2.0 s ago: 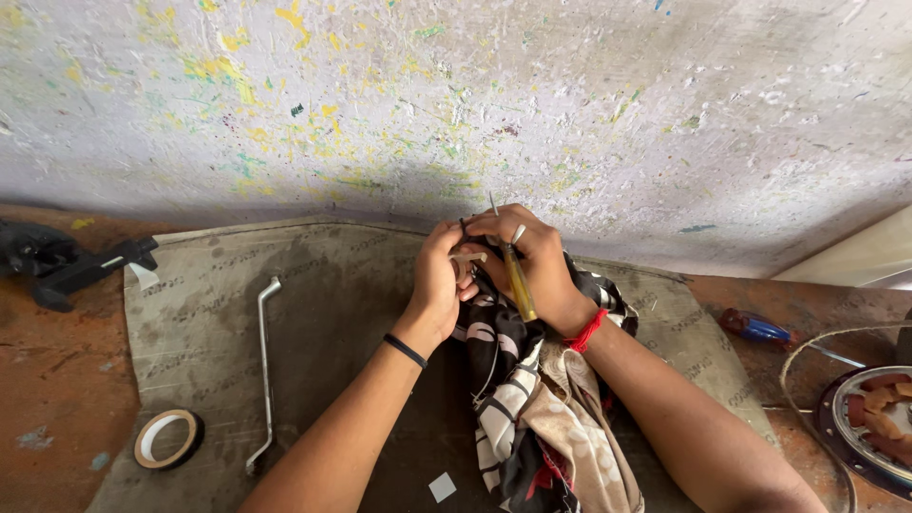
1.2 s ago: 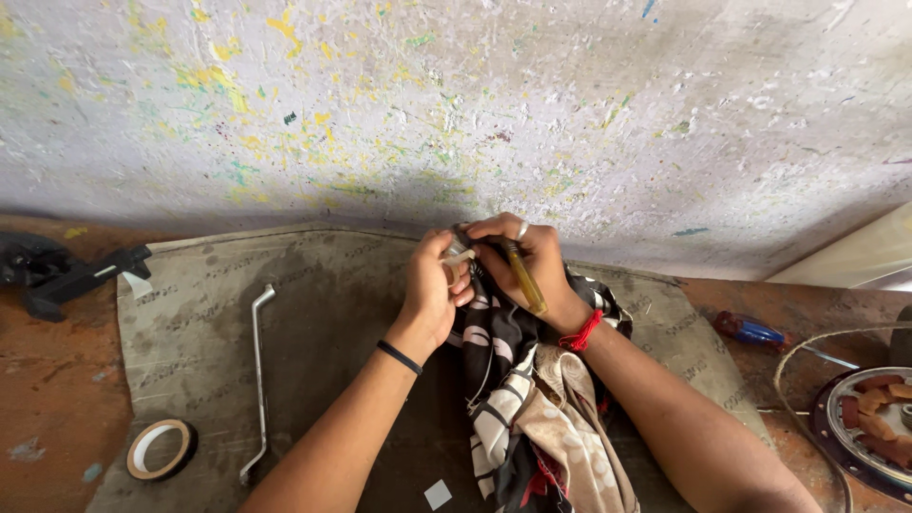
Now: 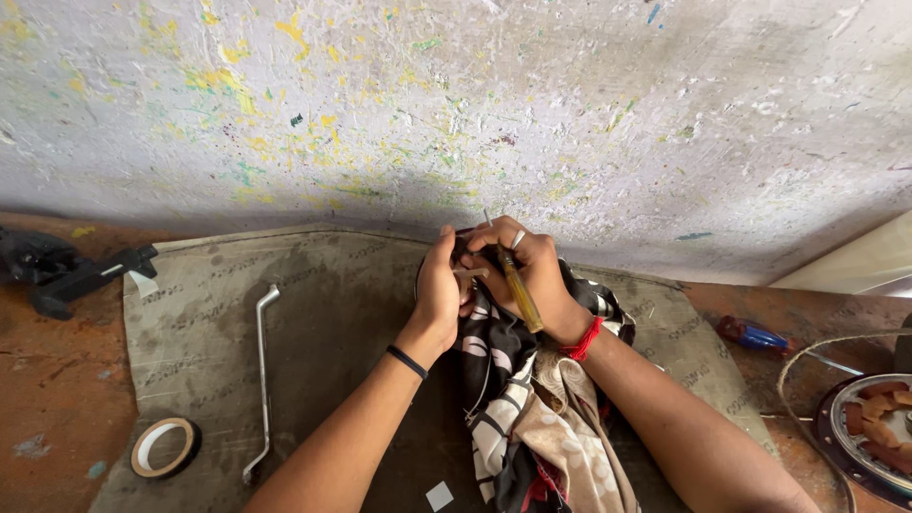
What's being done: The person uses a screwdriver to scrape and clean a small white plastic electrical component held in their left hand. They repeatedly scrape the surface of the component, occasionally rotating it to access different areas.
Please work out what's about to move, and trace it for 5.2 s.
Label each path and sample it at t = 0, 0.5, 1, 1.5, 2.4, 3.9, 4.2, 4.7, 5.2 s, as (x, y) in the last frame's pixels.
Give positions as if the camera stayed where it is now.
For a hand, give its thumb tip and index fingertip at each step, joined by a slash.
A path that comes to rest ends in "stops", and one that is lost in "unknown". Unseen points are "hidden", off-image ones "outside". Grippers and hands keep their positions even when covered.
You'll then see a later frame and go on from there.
small white plastic component: (467, 276) (464, 271) (471, 275) (475, 278) (470, 277) (452, 235) (451, 243) (452, 235) (468, 235)
yellow-handled screwdriver: (516, 285) (512, 286) (521, 294) (521, 297) (519, 299) (550, 279) (529, 287) (525, 299) (555, 301)
left hand: (444, 231)/(468, 263) (443, 228)/(467, 265) (450, 227)/(467, 267) (456, 228)/(472, 267) (452, 227)/(466, 267) (431, 215)/(466, 217) (424, 215)/(465, 230) (430, 230)/(463, 210) (488, 248)/(469, 189)
right hand: (471, 262)/(476, 249) (474, 261)/(484, 250) (474, 256)/(499, 254) (474, 251)/(502, 254) (476, 253)/(503, 258) (517, 218)/(517, 225) (490, 236)/(494, 231) (485, 245)/(479, 234) (523, 237)/(508, 220)

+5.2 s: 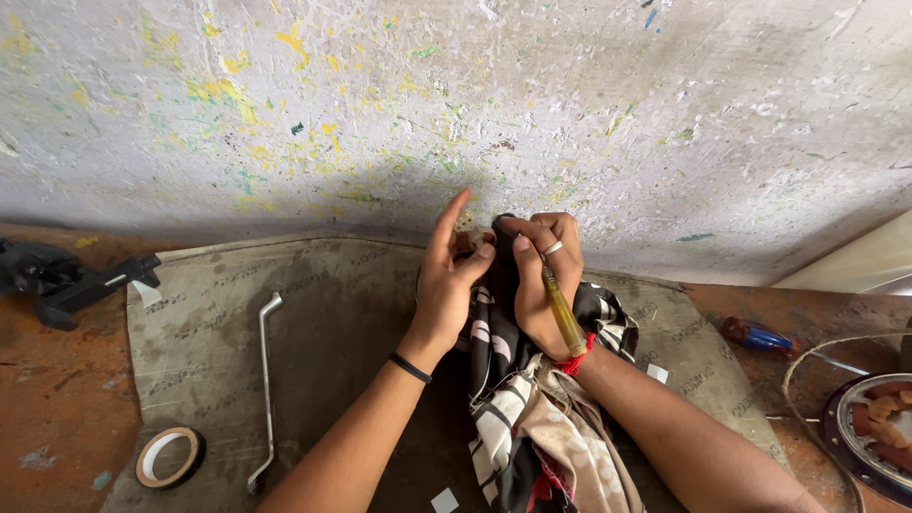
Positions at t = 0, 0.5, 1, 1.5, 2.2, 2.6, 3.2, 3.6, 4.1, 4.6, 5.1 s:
small white plastic component: (469, 239) (471, 226) (473, 233) (467, 232) (450, 229) (453, 226) (453, 217) (449, 228) (460, 231) (467, 239) (471, 241)
yellow-handled screwdriver: (557, 304) (538, 300) (545, 297) (537, 291) (521, 287) (516, 294) (513, 283) (542, 283) (503, 313) (504, 312) (512, 318)
left hand: (490, 252)/(469, 193) (481, 244)/(476, 212) (467, 248)/(481, 226) (464, 246)/(476, 231) (438, 227)/(464, 216) (440, 226)/(460, 222) (445, 219)/(449, 222) (436, 231)/(445, 213) (440, 223)/(471, 226) (447, 225)/(486, 227) (455, 230)/(489, 234)
right hand: (524, 240)/(509, 223) (493, 254)/(501, 250) (499, 251)/(505, 249) (490, 241)/(501, 241) (475, 250)/(480, 242) (467, 260)/(469, 246) (478, 257)/(484, 238) (513, 223)/(517, 219) (468, 260)/(469, 245) (468, 262)/(472, 250) (472, 269)/(471, 252)

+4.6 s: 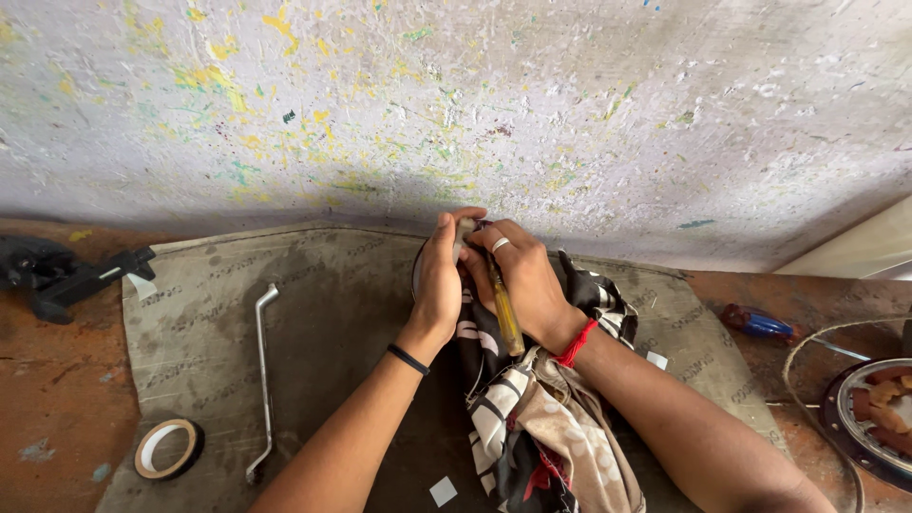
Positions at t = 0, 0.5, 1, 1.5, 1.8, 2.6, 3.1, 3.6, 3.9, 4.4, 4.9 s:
small white plastic component: (465, 231) (469, 232) (470, 228) (477, 220) (476, 224) (450, 239) (468, 241) (463, 239) (464, 229) (483, 223) (476, 227)
yellow-handled screwdriver: (503, 304) (511, 309) (509, 310) (529, 286) (548, 276) (519, 309) (525, 314) (545, 295) (525, 299) (530, 294) (502, 308)
left hand: (444, 216)/(484, 219) (453, 222)/(487, 225) (453, 223)/(482, 214) (494, 241)/(479, 201) (488, 242)/(474, 203) (435, 221)/(457, 220) (452, 221)/(472, 220) (448, 222)/(468, 217) (449, 221)/(463, 216) (442, 215)/(478, 208) (472, 229)/(485, 208)
right hand: (466, 254)/(470, 241) (470, 260)/(469, 243) (471, 253)/(470, 237) (499, 238)/(486, 222) (514, 214)/(519, 206) (482, 246)/(480, 228) (488, 255)/(478, 249) (518, 234)/(507, 229) (489, 234)/(490, 221) (499, 235)/(497, 219) (482, 253)/(484, 235)

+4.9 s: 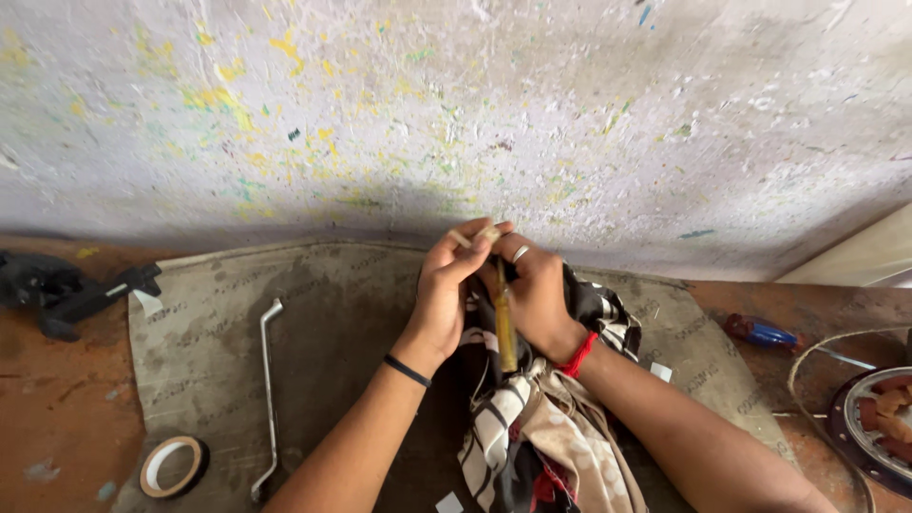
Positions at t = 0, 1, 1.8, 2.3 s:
small white plastic component: (477, 238) (479, 235) (461, 237) (445, 243)
yellow-handled screwdriver: (504, 318) (515, 283) (542, 293) (535, 308)
black and beige patterned cloth: (539, 416) (545, 395) (538, 393) (537, 405)
left hand: (474, 240)/(486, 219) (455, 204)/(465, 231) (444, 199)/(475, 203) (421, 204)/(456, 215)
right hand: (484, 264)/(486, 246) (498, 225)/(504, 199) (507, 223)/(507, 238) (515, 231)/(508, 219)

